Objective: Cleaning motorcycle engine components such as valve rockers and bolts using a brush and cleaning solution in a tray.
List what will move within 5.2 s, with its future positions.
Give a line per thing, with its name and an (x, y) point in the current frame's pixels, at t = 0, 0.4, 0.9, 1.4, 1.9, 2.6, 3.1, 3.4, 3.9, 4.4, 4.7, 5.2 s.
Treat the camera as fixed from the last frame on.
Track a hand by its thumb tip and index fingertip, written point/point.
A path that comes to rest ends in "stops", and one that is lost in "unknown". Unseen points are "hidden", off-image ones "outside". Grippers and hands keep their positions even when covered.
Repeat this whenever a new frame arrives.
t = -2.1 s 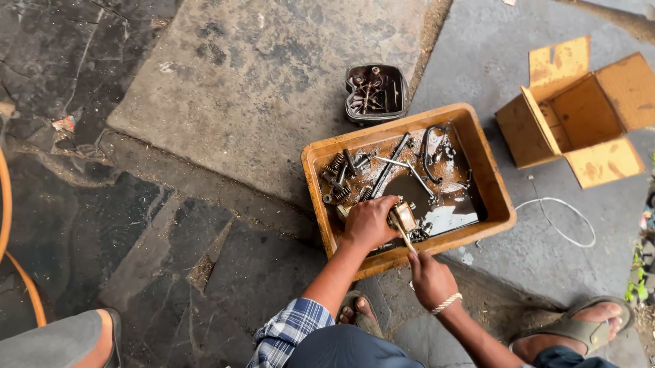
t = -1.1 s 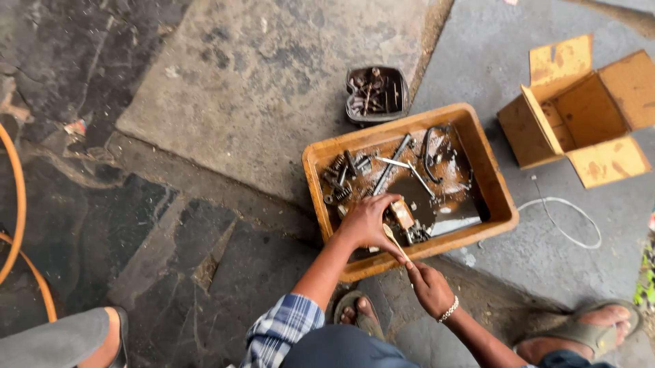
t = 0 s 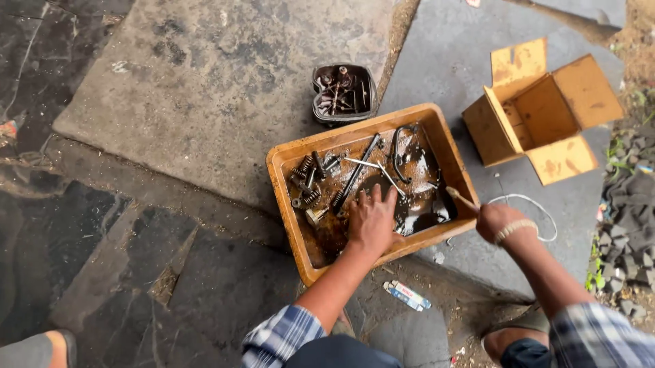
cream toothbrush: (464, 200) (440, 228) (367, 235) (381, 237) (383, 229) (432, 212) (378, 244) (373, 239) (372, 239) (390, 228) (395, 229) (409, 231)
brass-coloured valve rocker assembly: (374, 209) (373, 207) (359, 214) (365, 220) (364, 216) (377, 225) (372, 226) stops
left hand: (402, 235)/(389, 185) (376, 227)/(369, 185) (368, 236)/(348, 202) (369, 244)/(357, 211) (369, 241)/(358, 208) (361, 260)/(358, 209) (369, 255)/(349, 230) (368, 254)/(349, 233) (368, 255)/(350, 235) (367, 255)/(350, 236) (367, 254)/(349, 235) (366, 249)/(348, 233)
right hand: (478, 214)/(483, 220) (445, 233)/(455, 243) (383, 249)/(386, 254) (398, 253)/(404, 259) (398, 244)/(410, 252) (451, 230)/(454, 235) (393, 259)/(403, 269) (386, 256)/(396, 264) (387, 251)/(397, 261) (404, 236)/(416, 246) (416, 232)/(426, 238) (426, 238)/(439, 244)

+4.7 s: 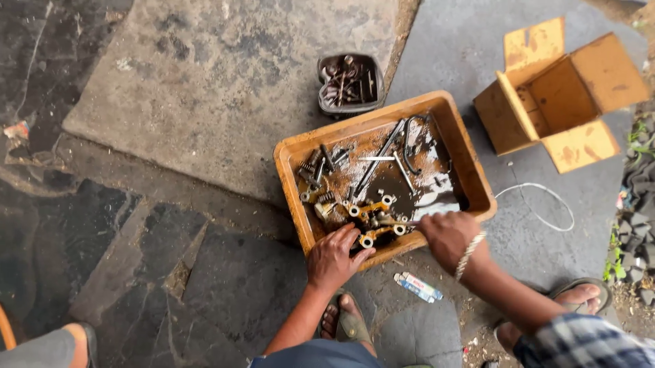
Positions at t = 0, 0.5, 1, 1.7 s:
cream toothbrush: (401, 223) (416, 225) (440, 229) (498, 225)
brass-coloured valve rocker assembly: (376, 220) (376, 218) (381, 206) (417, 268)
left hand: (373, 249)/(354, 230) (372, 245)/(353, 227) (367, 210)/(362, 196) (388, 198)/(367, 165)
right hand: (423, 227)/(434, 232) (433, 232)/(447, 238) (463, 243)/(472, 247) (520, 240)/(526, 237)

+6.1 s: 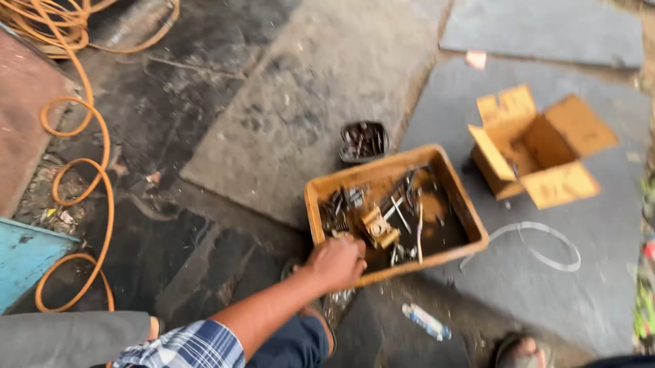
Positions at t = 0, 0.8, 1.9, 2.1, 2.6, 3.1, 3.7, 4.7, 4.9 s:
looped thin wire cable: (534, 243) (506, 252) (527, 258) (515, 261) (467, 271) (468, 261) (452, 265) (438, 252) (436, 252)
spark plug: hidden (360, 229) (370, 199) (383, 194) (381, 206) (400, 200) (414, 203) (419, 196) (416, 196)
left hand: (361, 261)/(356, 254) (370, 232)/(362, 223) (377, 206)/(369, 202) (377, 198)/(371, 194) (383, 210)/(385, 206) (403, 206)/(403, 190) (421, 211)/(425, 198) stops
right hand: (563, 345)/(567, 316) (491, 228)/(496, 225) (461, 267)/(455, 267) (452, 227)/(453, 229) (443, 201)/(442, 198) (454, 198)/(457, 194) (447, 193)/(442, 199) (434, 194)/(427, 196) (433, 194)/(426, 196)

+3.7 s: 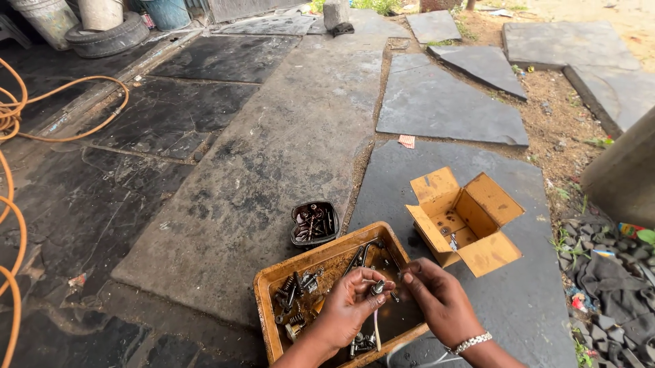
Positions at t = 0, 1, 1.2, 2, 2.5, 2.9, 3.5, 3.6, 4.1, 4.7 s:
looped thin wire cable: (425, 356) (409, 339) (406, 338) (411, 353) (406, 362) (400, 361) (422, 366) (410, 363) stops
left hand: (385, 297)/(387, 281) (386, 300)/(385, 286) (386, 299)/(383, 285) (373, 291)/(377, 296) (374, 295)/(380, 297) (374, 297)/(378, 308) (383, 289)/(386, 300) (384, 290)/(378, 288) (377, 290)/(376, 299) (382, 298)/(370, 284)
right hand: (408, 275)/(404, 282) (396, 275)/(389, 277) (394, 275)/(388, 277) (388, 280)/(385, 289) (384, 279)/(381, 289) (388, 283)/(385, 288) (392, 280)/(389, 272) (393, 280)/(390, 272) (389, 284)/(388, 275) (398, 286)/(392, 284)

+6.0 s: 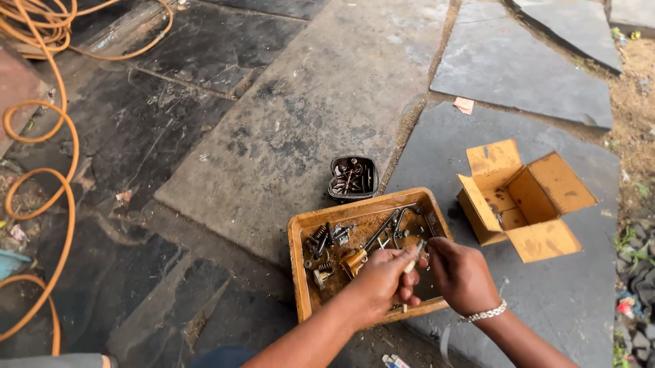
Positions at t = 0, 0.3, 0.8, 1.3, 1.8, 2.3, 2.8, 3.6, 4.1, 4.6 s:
looped thin wire cable: (455, 335) (482, 337) (477, 332) (457, 329) (438, 327) (448, 330) (458, 341) (445, 341) (455, 335) (528, 297)
spark plug: (414, 257) (416, 250) (409, 254) (411, 249) (412, 242) (413, 239) (406, 244) (413, 259) (406, 243) (406, 244)
left hand: (412, 249)/(421, 266) (413, 260)/(405, 265) (406, 254)/(403, 261) (403, 239)/(417, 264) (416, 258)/(404, 241) (408, 252)/(400, 246) (408, 256)/(402, 250) (409, 254)/(419, 271) (408, 255)/(408, 256) (410, 252)/(409, 255)

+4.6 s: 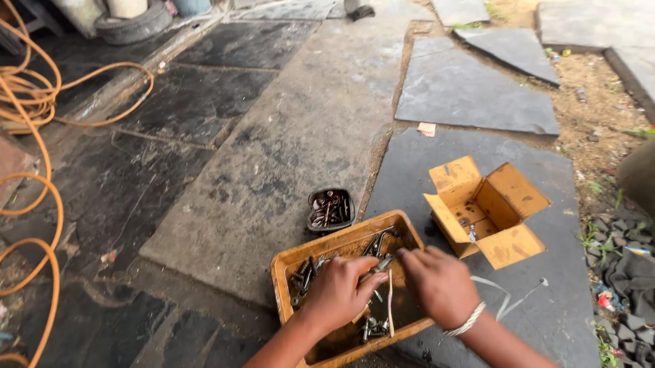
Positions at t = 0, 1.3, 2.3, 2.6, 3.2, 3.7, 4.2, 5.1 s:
looped thin wire cable: (498, 297) (462, 325) (442, 332) (416, 305) (429, 342) (427, 343) (410, 342) (412, 359)
spark plug: (382, 264) (370, 264) (384, 268) (391, 268) (399, 273) (397, 270) (389, 278) (397, 262)
left hand: (385, 271)/(387, 274) (368, 273)/(366, 263) (388, 279)/(389, 256) (394, 282)/(394, 260) (403, 288)/(402, 273) (398, 280)/(399, 279) (387, 271)/(401, 281) (401, 275)/(401, 263)
right hand: (407, 273)/(403, 252) (423, 251)/(422, 244) (413, 272)/(409, 265) (414, 270)/(408, 263) (415, 265)/(410, 261) (416, 264)/(412, 260) (410, 261)/(405, 260) (414, 254)/(409, 257)

